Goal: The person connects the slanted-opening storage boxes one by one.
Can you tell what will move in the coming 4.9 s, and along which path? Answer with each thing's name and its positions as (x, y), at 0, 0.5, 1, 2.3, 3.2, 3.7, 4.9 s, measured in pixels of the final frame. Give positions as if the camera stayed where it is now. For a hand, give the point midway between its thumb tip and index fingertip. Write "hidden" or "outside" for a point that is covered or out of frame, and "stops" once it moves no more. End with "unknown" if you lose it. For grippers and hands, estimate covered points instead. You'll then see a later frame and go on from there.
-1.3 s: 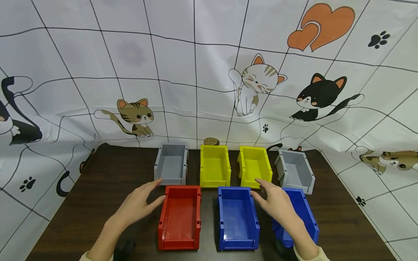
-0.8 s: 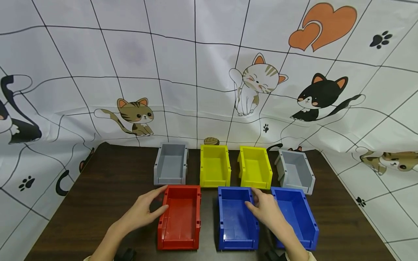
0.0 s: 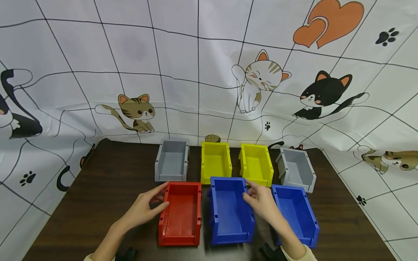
blue storage box: (232, 210) (225, 208) (224, 208) (221, 208) (220, 209) (220, 209) (219, 214)
right hand: (242, 186) (236, 183) (237, 185) (234, 183) (198, 190) (196, 192) (224, 176)

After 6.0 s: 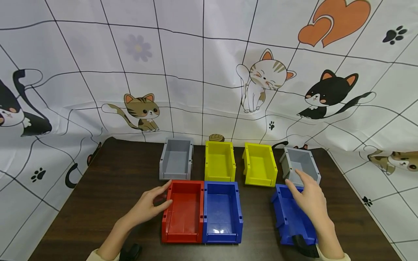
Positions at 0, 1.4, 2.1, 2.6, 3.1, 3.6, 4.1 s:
blue storage box: (297, 215) (298, 215) (288, 216) (274, 212) (266, 206) stops
right hand: (288, 175) (308, 198) (297, 197) (282, 190) (274, 185) stops

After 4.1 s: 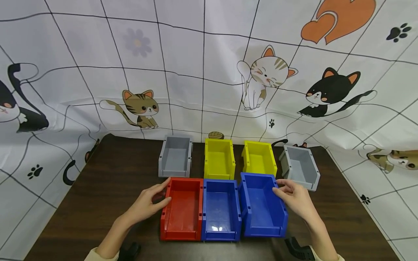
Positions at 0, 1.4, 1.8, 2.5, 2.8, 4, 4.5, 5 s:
blue storage box: (263, 205) (263, 205) (262, 206) (260, 209) stops
right hand: (271, 184) (239, 189) unknown

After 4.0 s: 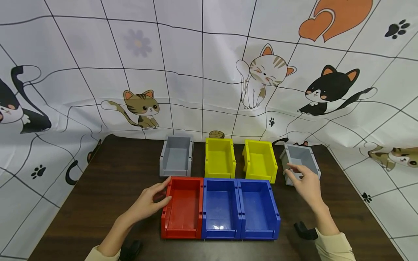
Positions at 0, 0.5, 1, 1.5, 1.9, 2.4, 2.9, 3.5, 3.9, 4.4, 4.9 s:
red storage box: (183, 207) (183, 207) (183, 207) (179, 206) (173, 205) (163, 204) (156, 203) stops
blue storage box: (221, 209) (221, 209) (221, 209) (217, 207) (211, 207) (201, 205) (195, 204) stops
blue storage box: (259, 210) (259, 210) (259, 210) (253, 209) (248, 208) (238, 205) (232, 204) stops
gray storage box: (301, 164) (301, 164) (301, 166) (301, 166) (300, 166) (300, 166) (301, 167) (306, 171) (304, 173) (293, 182) (278, 194)
left hand: (170, 187) (170, 188) (169, 187) (165, 186) (159, 185) (150, 184) (144, 184) stops
right hand: (285, 168) (300, 159) (309, 158) (311, 159) (311, 159) (312, 159) (313, 161) (321, 165) (319, 166) (309, 172) (292, 181)

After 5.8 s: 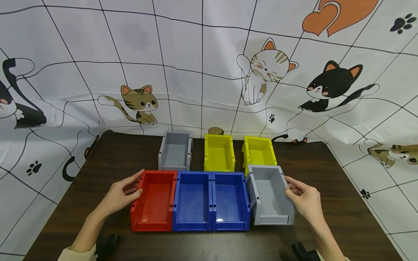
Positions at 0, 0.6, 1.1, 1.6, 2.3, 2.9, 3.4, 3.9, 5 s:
red storage box: (155, 200) (155, 201) (155, 200) (155, 200) (154, 201) (154, 200) (155, 200) (152, 200) (136, 199)
blue storage box: (193, 201) (193, 201) (193, 201) (193, 201) (193, 201) (193, 201) (193, 201) (191, 201) (175, 200)
blue storage box: (231, 202) (231, 202) (231, 202) (231, 202) (231, 202) (231, 202) (231, 202) (228, 201) (213, 199)
gray storage box: (270, 195) (270, 195) (270, 195) (270, 196) (266, 201) (266, 202) (266, 202) (264, 201) (248, 199)
left hand: (142, 181) (142, 181) (142, 181) (143, 181) (142, 181) (142, 181) (141, 180) (139, 180) (123, 179)
right hand: (284, 183) (265, 175) (247, 181) (247, 182) (242, 189) (245, 184) (269, 151) (272, 146) (270, 151)

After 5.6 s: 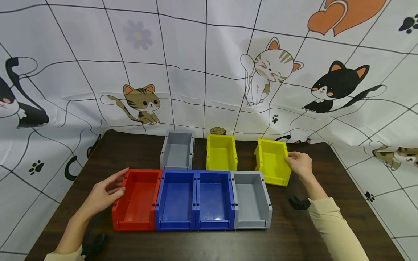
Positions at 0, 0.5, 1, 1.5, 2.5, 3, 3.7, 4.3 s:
yellow storage box: (273, 162) (286, 167) (295, 173) (297, 181) (293, 193) (292, 194) stops
right hand: (284, 156) (295, 159) (305, 164) (309, 169) (303, 179) (302, 181) (295, 174) (268, 178)

